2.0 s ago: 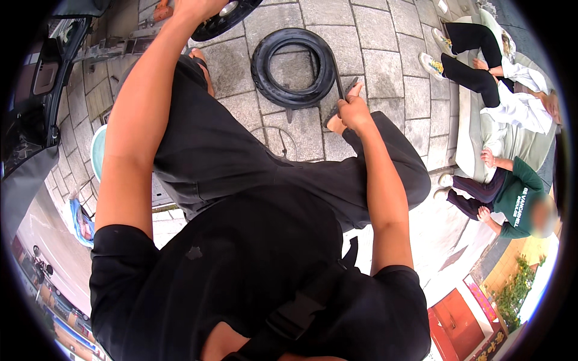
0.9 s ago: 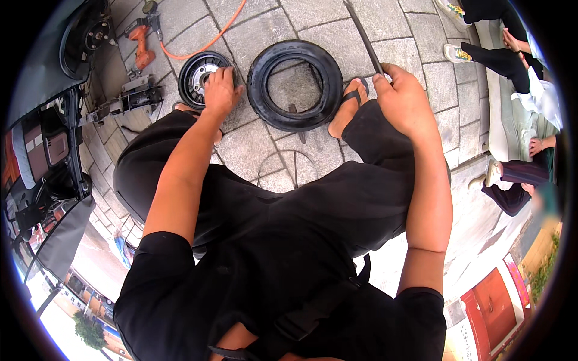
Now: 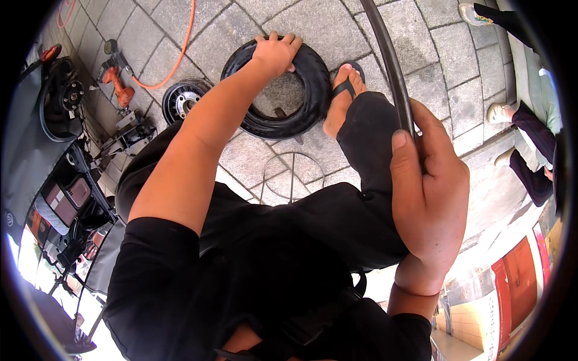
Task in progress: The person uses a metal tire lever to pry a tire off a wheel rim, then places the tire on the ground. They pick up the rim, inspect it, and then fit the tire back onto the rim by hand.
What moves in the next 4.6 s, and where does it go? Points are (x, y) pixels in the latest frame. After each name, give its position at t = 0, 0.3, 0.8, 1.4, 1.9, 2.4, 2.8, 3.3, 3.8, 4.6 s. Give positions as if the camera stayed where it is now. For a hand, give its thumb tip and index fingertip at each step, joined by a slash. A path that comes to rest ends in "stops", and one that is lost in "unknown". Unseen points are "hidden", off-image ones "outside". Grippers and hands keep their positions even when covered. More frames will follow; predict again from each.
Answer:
black rubber tire: (276, 88) (275, 88) (275, 88) (276, 85) (276, 87) (276, 85) (277, 83) (275, 85) (267, 85) (230, 122)
long metal tire lever: (390, 63) (391, 72) (379, 74) (372, 84) (367, 78) (374, 87) (365, 89) (365, 62) (352, 57) (326, 70)
left hand: (289, 67)/(298, 38) (289, 62)/(300, 39) (291, 66)/(292, 40) (304, 104)/(291, 115) (305, 105)/(282, 111) (302, 125)/(290, 107) (311, 130)/(298, 106) (308, 129)/(302, 109) (279, 139)/(273, 109) (236, 169)/(235, 137)
right hand: (403, 137)/(406, 109) (412, 143)/(412, 110) (402, 132)/(397, 119) (396, 140)/(385, 134) (392, 137)/(395, 105) (402, 138)/(388, 128) (399, 145)/(383, 131) (391, 128)/(391, 96) (381, 100)/(377, 67) (305, 100)/(321, 74)

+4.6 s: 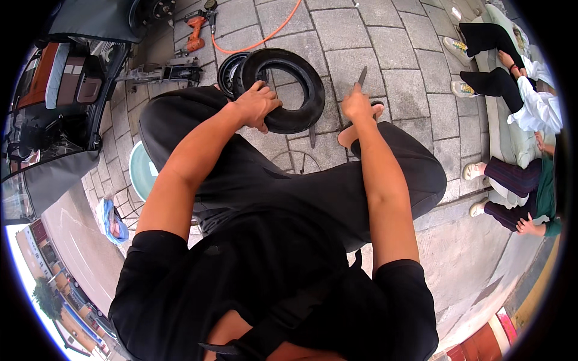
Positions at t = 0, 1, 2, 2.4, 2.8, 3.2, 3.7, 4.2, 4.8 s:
black rubber tire: (282, 90) (294, 110) (298, 114) stops
long metal tire lever: (359, 87) (346, 95) stops
left hand: (263, 130)/(278, 103) (278, 107)/(250, 96) (283, 110)/(259, 95) (292, 100)/(260, 86) (278, 80)/(259, 90) (280, 82)/(257, 89) (295, 107)/(270, 89) (293, 104)/(270, 88) (289, 104)/(268, 85)
right hand: (340, 99)/(353, 90) (258, 132)/(272, 123) (263, 133)/(277, 132) (267, 125)/(274, 127) (309, 126)/(314, 128) (289, 106)/(281, 114) (291, 108)/(288, 118) (289, 105)/(284, 113) (274, 115)/(276, 111)

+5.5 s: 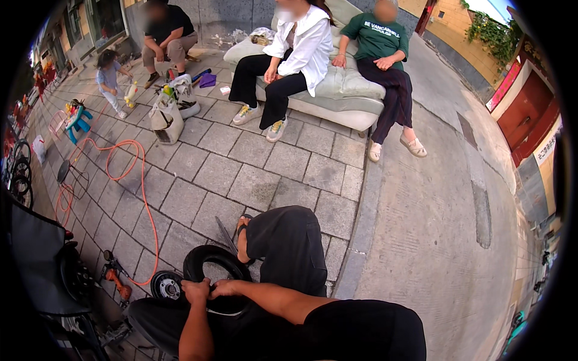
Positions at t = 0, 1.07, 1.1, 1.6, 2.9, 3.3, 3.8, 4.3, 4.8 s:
black rubber tire: (218, 279) (217, 279) (216, 279) (217, 280) (216, 277) (216, 280) (193, 263) (193, 267) (196, 278)
left hand: (206, 281)/(186, 283) (207, 281)/(186, 283) (207, 281)/(186, 283) (209, 280)/(188, 282) (209, 276)/(185, 276) (202, 275)/(187, 279) (168, 274)/(164, 274) (168, 274)/(165, 277) (164, 275)/(174, 277)
right hand: (209, 300)/(210, 294) (210, 300)/(216, 297) (210, 300)/(216, 297) (212, 302)/(216, 297) (205, 300)/(210, 294) (208, 301)/(214, 300) (195, 271)/(194, 270) (201, 254)/(196, 251) (218, 248)/(218, 251)

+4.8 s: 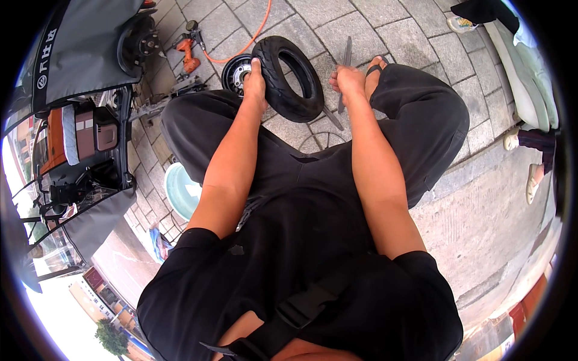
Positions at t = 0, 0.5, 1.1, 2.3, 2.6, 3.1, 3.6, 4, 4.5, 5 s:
black rubber tire: (288, 79) (297, 77) (295, 78) (304, 82) (306, 82) (311, 82) (308, 93) (300, 80) (299, 79) (311, 91)
left hand: (255, 58)/(262, 66) (279, 52)/(295, 60) (272, 48)/(297, 63) (294, 59)/(298, 75) (296, 64)/(309, 73) (307, 71)/(311, 73) (296, 67)/(312, 70) (279, 62)/(304, 57) (293, 61)/(314, 59) (278, 58)/(299, 68)
right hand: (338, 67)/(334, 69) (340, 87)/(338, 87) (311, 99)/(307, 94) (301, 87)/(308, 84) (306, 86)/(311, 86) (312, 83)/(317, 81) (316, 72)/(308, 78) (314, 64)/(304, 68) (312, 73)/(308, 69) (304, 80)/(313, 77)

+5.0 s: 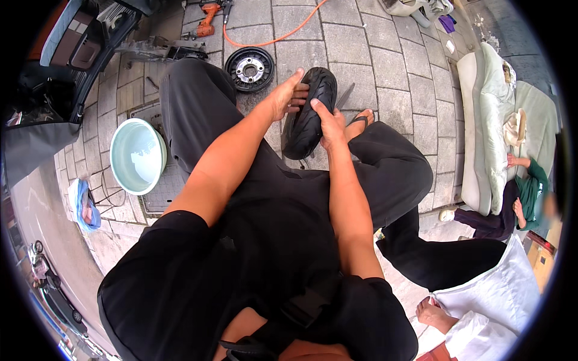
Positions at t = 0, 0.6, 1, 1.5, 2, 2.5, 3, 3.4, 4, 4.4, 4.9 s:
black rubber tire: (310, 113) (313, 77) (302, 75) (317, 77) (312, 96) (331, 88) (317, 84) (322, 101) (324, 77) (327, 91) (324, 120)
left hand: (299, 71)/(307, 88) (286, 35)/(277, 42) (339, 47)/(296, 21) (266, 50)/(286, 61) (260, 69)/(274, 84) (340, 73)/(326, 39) (284, 52)/(277, 40) (274, 76)/(287, 93) (266, 44)/(274, 48) (300, 47)/(294, 44) (294, 110)/(291, 95)
right hand: (315, 101)/(317, 102) (377, 104)/(358, 98) (350, 102)/(326, 99) (373, 92)/(385, 94) (349, 97)/(369, 90) (369, 110)/(346, 103) (371, 109)/(359, 104) (354, 93)/(386, 90) (381, 98)/(378, 93) (368, 109)/(353, 109) (345, 113)/(368, 121)

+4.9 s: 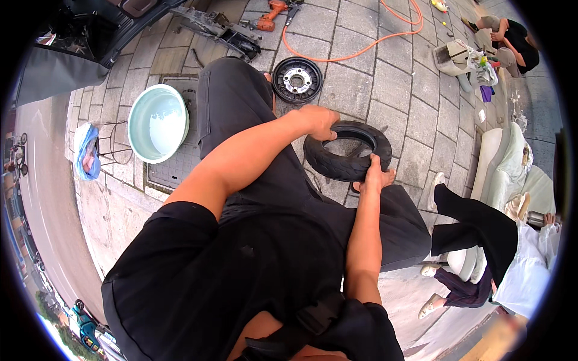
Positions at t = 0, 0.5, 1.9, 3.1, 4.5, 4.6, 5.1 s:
black rubber tire: (348, 151) (367, 129) (372, 111) (372, 111) hidden hidden hidden
black metal wheel rim: (297, 80) (297, 80) (297, 70) (399, 51) (432, 93) (431, 93) (427, 93)
left hand: (330, 136)/(331, 121) (334, 144)/(335, 130) outside (350, 40)/(344, 41) (408, 69)/(395, 55) (408, 68)/(394, 57) (404, 66)/(388, 58)
right hand: (373, 153)/(390, 166) (385, 122)/(410, 129) (304, 111)/(307, 107) (405, 69)/(398, 66) (432, 99)/(424, 100) (431, 100)/(424, 99) (427, 104)/(423, 101)

